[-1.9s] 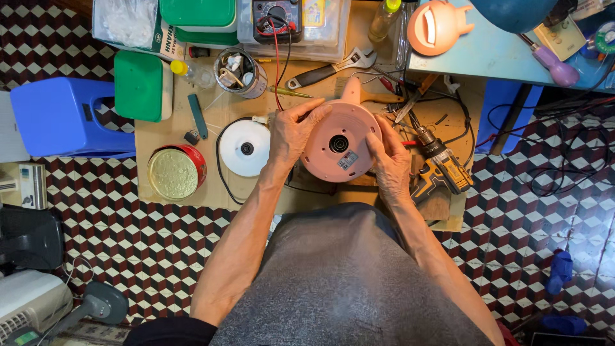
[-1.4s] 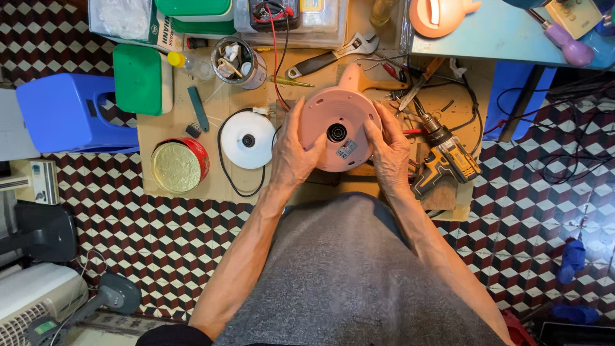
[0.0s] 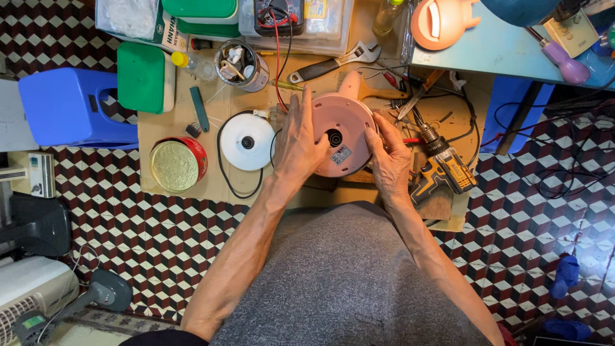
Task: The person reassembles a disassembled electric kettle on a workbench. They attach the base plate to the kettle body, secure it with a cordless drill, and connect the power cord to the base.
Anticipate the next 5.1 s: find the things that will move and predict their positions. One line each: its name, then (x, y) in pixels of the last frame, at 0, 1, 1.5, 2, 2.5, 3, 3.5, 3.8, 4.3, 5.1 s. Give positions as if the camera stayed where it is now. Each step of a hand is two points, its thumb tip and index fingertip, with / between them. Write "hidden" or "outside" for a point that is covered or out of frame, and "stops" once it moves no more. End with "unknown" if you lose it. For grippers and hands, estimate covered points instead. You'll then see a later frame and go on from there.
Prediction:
left hand: (328, 137)/(303, 85) (308, 124)/(299, 121) (308, 121)/(300, 117) (305, 124)/(301, 121) (303, 125)/(300, 119) (302, 126)/(300, 118) (302, 131)/(303, 117) (306, 130)/(305, 114) (313, 144)/(306, 123) (317, 146)/(300, 123)
right hand: (370, 132)/(376, 115) (376, 127)/(380, 112) (373, 127)/(376, 113) (375, 126)/(378, 114) (374, 123)/(376, 114) (372, 122)/(375, 112) (370, 122)/(372, 115) (374, 120)/(378, 119) (374, 114)/(378, 114) (371, 107)/(365, 103)

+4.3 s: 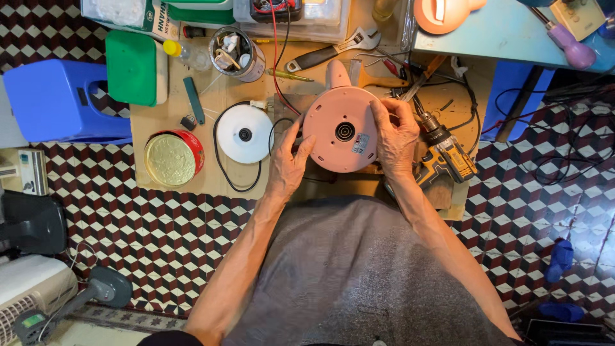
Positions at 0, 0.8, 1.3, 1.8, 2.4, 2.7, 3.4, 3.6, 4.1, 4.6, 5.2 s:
yellow and black cordless drill: (448, 157) (448, 157) (448, 157) (448, 157) (448, 157) (448, 157) (444, 150) (461, 152) (536, 205) (463, 195) (463, 192)
left hand: (312, 138)/(304, 116) (317, 140)/(297, 115) (310, 137)/(294, 116) (257, 180)/(267, 185) (290, 151)/(289, 143) (294, 143)/(291, 139) (316, 162)/(320, 146) (349, 151)/(356, 138) (321, 112)/(334, 110) (298, 107)/(315, 102) (299, 108)/(318, 105)
right hand: (375, 106)/(378, 106) (371, 99)/(364, 95) (371, 141)/(371, 129) (369, 139)/(373, 122) (385, 225)/(403, 216) (386, 227)/(398, 217) (418, 161)/(426, 162) (435, 163)/(438, 164) (489, 221)/(492, 196) (426, 219)/(426, 199) (421, 208)/(425, 195)

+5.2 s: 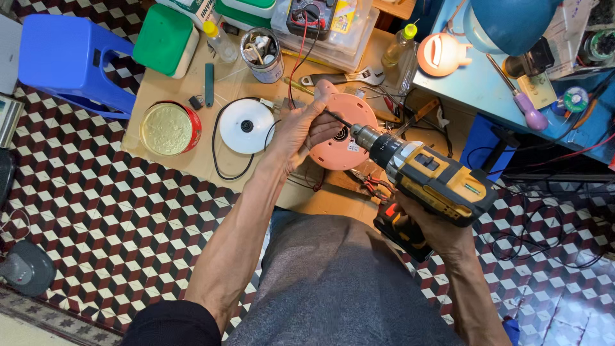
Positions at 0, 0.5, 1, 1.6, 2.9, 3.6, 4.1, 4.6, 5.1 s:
pink electric kettle: (339, 131) (339, 131) (337, 141) (341, 145) (341, 141) stops
yellow and black cordless drill: (434, 183) (438, 177) (426, 188) (419, 181) (382, 144) (374, 133) (372, 130) (371, 139) (422, 165)
left hand: (322, 98)/(333, 106) (331, 91)/(341, 103) (321, 124)/(310, 108) (327, 131)/(313, 113) (331, 129)/(316, 109) (329, 128)/(314, 107) (329, 128)/(313, 107) (329, 128)/(312, 106) (276, 165)/(275, 161)
right hand: (400, 195)/(404, 187) (404, 192)/(409, 179) (401, 207)/(407, 196) (395, 199)/(403, 189) (376, 159)/(383, 143) (366, 154)/(375, 116) (385, 156)/(369, 103) (395, 151)/(352, 105) (391, 187)/(401, 162)

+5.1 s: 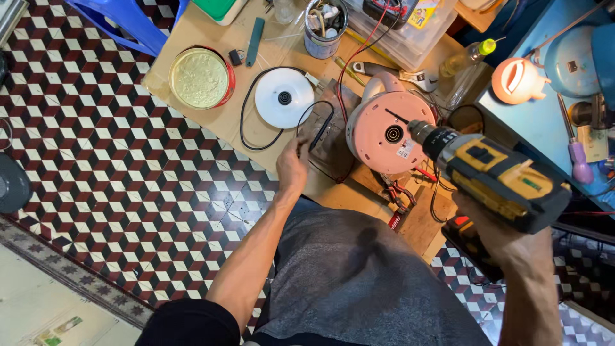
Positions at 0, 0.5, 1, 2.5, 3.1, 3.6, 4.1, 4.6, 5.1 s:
yellow and black cordless drill: (492, 181) (441, 203) (483, 231) (468, 224) (473, 214) (462, 234) (398, 273) (392, 268) (395, 232)
left hand: (308, 142)/(306, 137) (324, 143)/(320, 136) (325, 133)/(321, 130) (322, 140)/(319, 138) (364, 115)/(367, 107) (367, 113)/(379, 111) (350, 125)/(358, 134) (350, 161)/(360, 162) (349, 152)/(357, 155)
right hand: (456, 197)/(472, 174) (416, 213)/(422, 198) (444, 235)/(453, 228) (432, 235)/(443, 221) (435, 223)/(440, 213) (419, 236)/(426, 225) (358, 264)/(373, 254) (356, 264)/(376, 252) (363, 238)/(384, 223)

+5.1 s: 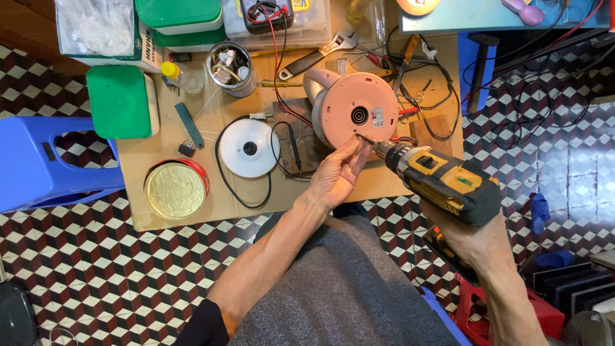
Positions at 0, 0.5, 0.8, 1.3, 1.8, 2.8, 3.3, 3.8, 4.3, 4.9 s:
yellow and black cordless drill: (445, 183) (431, 141) (427, 134) (425, 134) (411, 157) (388, 216) (383, 214) (369, 212) (378, 212) (424, 205)
round white kettle power base: (250, 148) (250, 148) (250, 148) (250, 148) (250, 148) (250, 148) (256, 149) (241, 145) (235, 144) (235, 144)
left hand: (352, 140)/(359, 137) (354, 153)/(322, 87) (357, 162)/(328, 82) (357, 160)/(331, 80) (356, 158)/(328, 80) (275, 171)/(268, 160) (279, 169)/(270, 159) (268, 163)/(265, 156) (280, 158)/(279, 156) (298, 129)/(306, 125)
right hand: (423, 206)/(429, 182) (416, 175)/(410, 132) (414, 167)/(404, 133) (410, 167)/(400, 124) (421, 178)/(409, 127) (381, 237)/(386, 222) (374, 232)/(379, 216) (362, 233)/(367, 220) (366, 234)/(373, 212) (391, 221)/(397, 201)

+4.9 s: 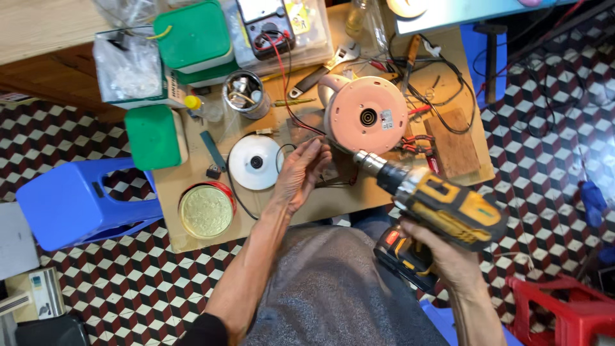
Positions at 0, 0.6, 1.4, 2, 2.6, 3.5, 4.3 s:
pink electric kettle: (365, 115) (365, 115) (365, 115) (365, 115) (365, 115) (378, 106) (379, 106)
yellow and black cordless drill: (442, 208) (443, 195) (479, 202) (468, 202) (447, 183) (478, 79) (480, 80)
left hand: (312, 145)/(319, 141) (306, 134)/(311, 121) (367, 120)/(372, 116) (384, 137)/(391, 135) (382, 137)/(388, 134) (373, 121)/(340, 78) (373, 119)/(340, 76)
right hand: (409, 226)/(414, 206) (407, 217)/(408, 197) (440, 216)/(442, 204) (437, 222)/(449, 200) (429, 205)/(440, 179) (466, 128)/(470, 103) (461, 123)/(463, 102)

